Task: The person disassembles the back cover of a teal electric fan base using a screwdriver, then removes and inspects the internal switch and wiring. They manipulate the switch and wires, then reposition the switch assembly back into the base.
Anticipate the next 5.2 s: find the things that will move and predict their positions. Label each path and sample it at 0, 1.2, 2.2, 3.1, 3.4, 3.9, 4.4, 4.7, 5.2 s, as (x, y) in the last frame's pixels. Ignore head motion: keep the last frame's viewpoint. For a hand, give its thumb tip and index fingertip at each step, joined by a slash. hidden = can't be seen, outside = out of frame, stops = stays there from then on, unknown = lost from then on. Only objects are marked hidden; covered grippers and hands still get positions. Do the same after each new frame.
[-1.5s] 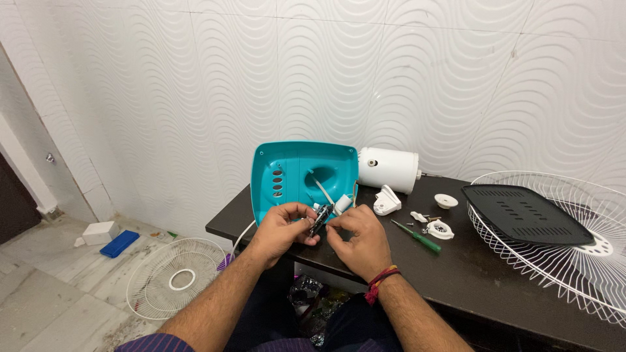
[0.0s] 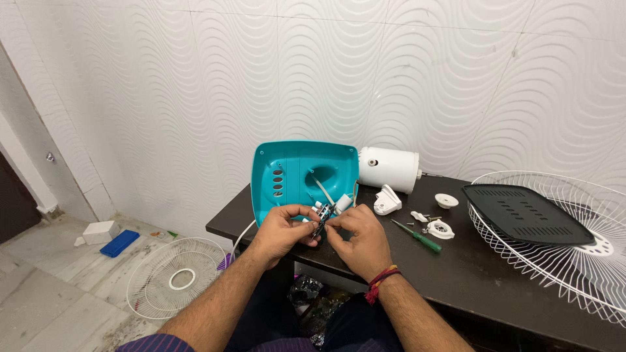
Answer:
left hand: (315, 224)/(318, 221) (313, 219)/(318, 213) (313, 205)/(320, 213) (318, 233)/(319, 212) (318, 221)/(322, 209) (319, 225)/(323, 212) stops
right hand: (327, 229)/(329, 227) (328, 228)/(329, 228) (331, 224)/(328, 221) (336, 220)/(338, 216) (334, 219)/(334, 217) stops

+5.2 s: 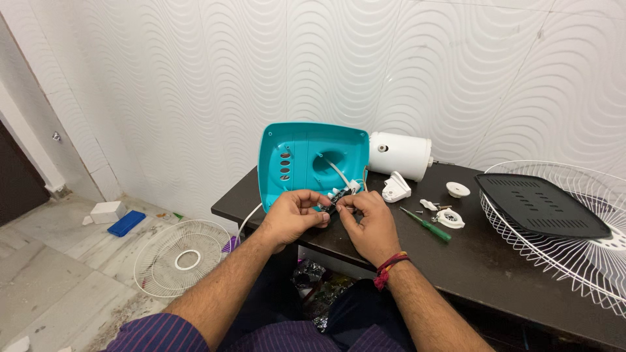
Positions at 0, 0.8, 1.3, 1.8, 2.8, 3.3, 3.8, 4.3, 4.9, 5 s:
left hand: (326, 215)/(328, 205) (326, 217)/(327, 204) (326, 217)/(331, 203) (327, 220)/(333, 206) (328, 221)/(329, 199) (331, 212)/(329, 192) (329, 216)/(326, 188) (331, 219)/(329, 191) (322, 214)/(317, 187) (322, 213)/(317, 186)
right hand: (339, 209)/(339, 207) (338, 209)/(338, 206) (336, 210)/(337, 205) (338, 211)/(339, 206) (338, 212)/(339, 208) (339, 212)/(341, 206) (337, 215)/(340, 212) (339, 217)/(341, 217) (349, 205)/(357, 192) (342, 210)/(355, 217)

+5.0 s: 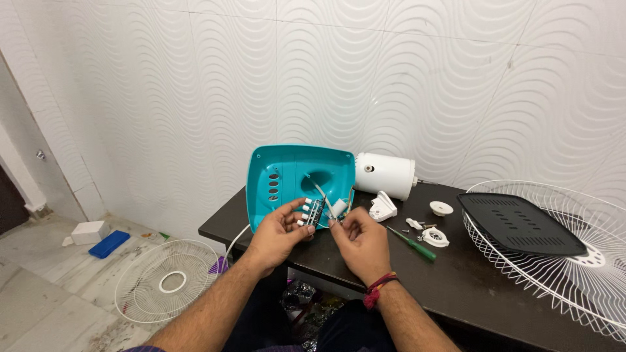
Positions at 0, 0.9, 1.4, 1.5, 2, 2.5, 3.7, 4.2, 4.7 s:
teal plastic fan base: (299, 186) (299, 186) (315, 197) stops
black switch assembly with white buttons and wires: (314, 214) (326, 220) (315, 205) (309, 202) (296, 203) (295, 202) (289, 201) stops
left hand: (312, 227)/(307, 200) (272, 208)/(244, 177) (288, 215)/(286, 199) (285, 213)/(282, 196) (281, 200)/(284, 197) (295, 202)/(289, 194) (288, 199)/(281, 186) (287, 200)/(279, 181) (288, 202)/(279, 187)
right hand: (331, 224)/(344, 231) (328, 233)/(343, 226) (316, 219)/(324, 196) (309, 215)/(317, 194) (290, 217)/(299, 196) (293, 219)/(297, 195) (302, 244)/(298, 213) (369, 218)/(369, 216) (407, 232)/(406, 226)

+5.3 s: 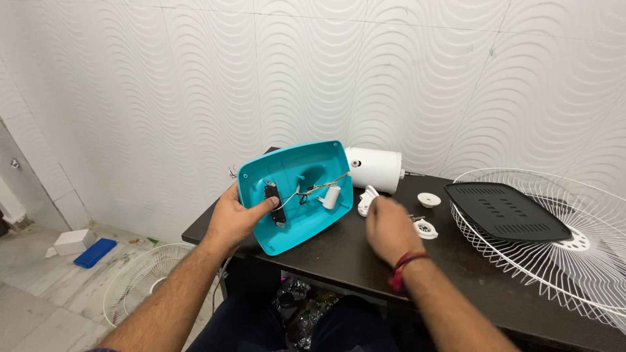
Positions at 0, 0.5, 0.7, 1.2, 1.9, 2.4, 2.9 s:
right hand: (371, 212)/(374, 213) (351, 239)/(350, 234) (353, 237)/(351, 232) (355, 238)/(352, 233) (359, 233)/(357, 232) (410, 237)/(407, 231) (411, 227)/(410, 223)

